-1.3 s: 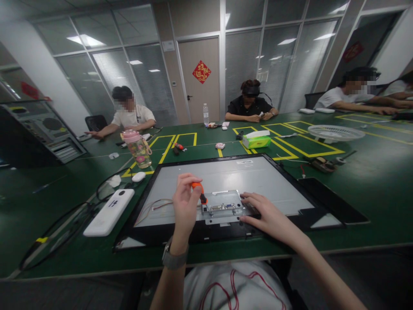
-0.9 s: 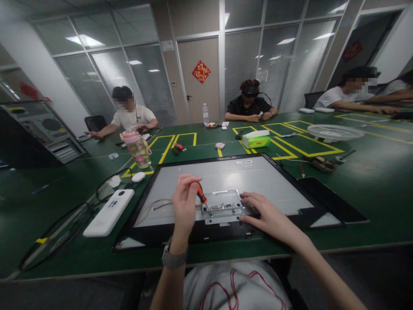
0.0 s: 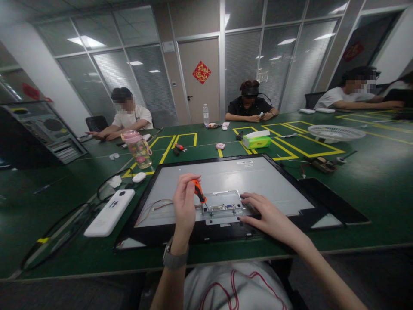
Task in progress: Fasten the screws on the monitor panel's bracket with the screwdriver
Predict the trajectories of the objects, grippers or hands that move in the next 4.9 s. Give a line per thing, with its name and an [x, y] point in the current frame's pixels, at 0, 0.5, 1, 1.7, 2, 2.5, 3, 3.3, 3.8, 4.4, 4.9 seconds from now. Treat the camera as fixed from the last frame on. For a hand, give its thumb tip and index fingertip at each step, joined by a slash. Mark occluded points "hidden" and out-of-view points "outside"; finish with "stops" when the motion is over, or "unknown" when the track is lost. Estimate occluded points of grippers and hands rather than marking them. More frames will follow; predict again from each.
left hand: [191, 180]/[199, 178] [202, 183]/[201, 177] [199, 182]/[199, 174] [191, 180]/[195, 169] [191, 180]/[196, 171] [192, 181]/[195, 169] [197, 182]/[199, 174] [191, 181]/[197, 174] [192, 181]/[197, 178] [202, 184]/[199, 180] [195, 182]/[198, 175]

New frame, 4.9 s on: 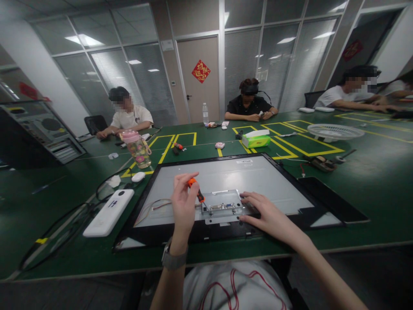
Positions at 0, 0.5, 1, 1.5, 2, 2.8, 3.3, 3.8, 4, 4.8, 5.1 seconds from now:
left hand: [194, 182]/[198, 175] [192, 181]/[197, 173] [190, 181]/[197, 173] [194, 180]/[195, 176] [185, 180]/[194, 175] [201, 184]/[199, 175] [197, 182]/[197, 176] [191, 181]/[195, 174] [191, 180]/[193, 169] [188, 181]/[196, 173] [196, 182]/[198, 176]

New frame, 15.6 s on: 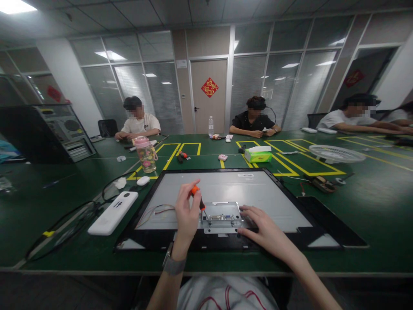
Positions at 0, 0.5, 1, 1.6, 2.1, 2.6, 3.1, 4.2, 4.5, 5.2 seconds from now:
left hand: [198, 190]/[200, 182] [200, 191]/[199, 187] [193, 190]/[198, 183] [197, 189]/[197, 186] [200, 191]/[200, 186] [188, 188]/[196, 183] [194, 189]/[198, 186] stops

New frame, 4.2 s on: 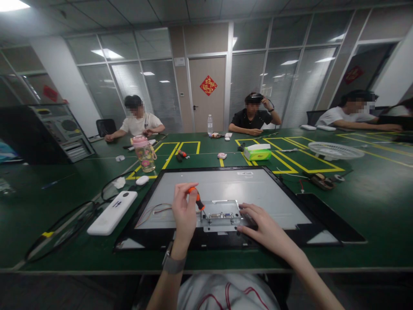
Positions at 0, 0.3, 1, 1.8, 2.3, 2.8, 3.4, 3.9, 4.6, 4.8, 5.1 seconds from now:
left hand: [194, 188]/[198, 186] [195, 189]/[198, 187] [193, 188]/[197, 184] [194, 189]/[198, 181] [199, 191]/[199, 184] [201, 191]/[200, 183] [188, 189]/[196, 181] [191, 188]/[194, 178] [198, 190]/[199, 181] stops

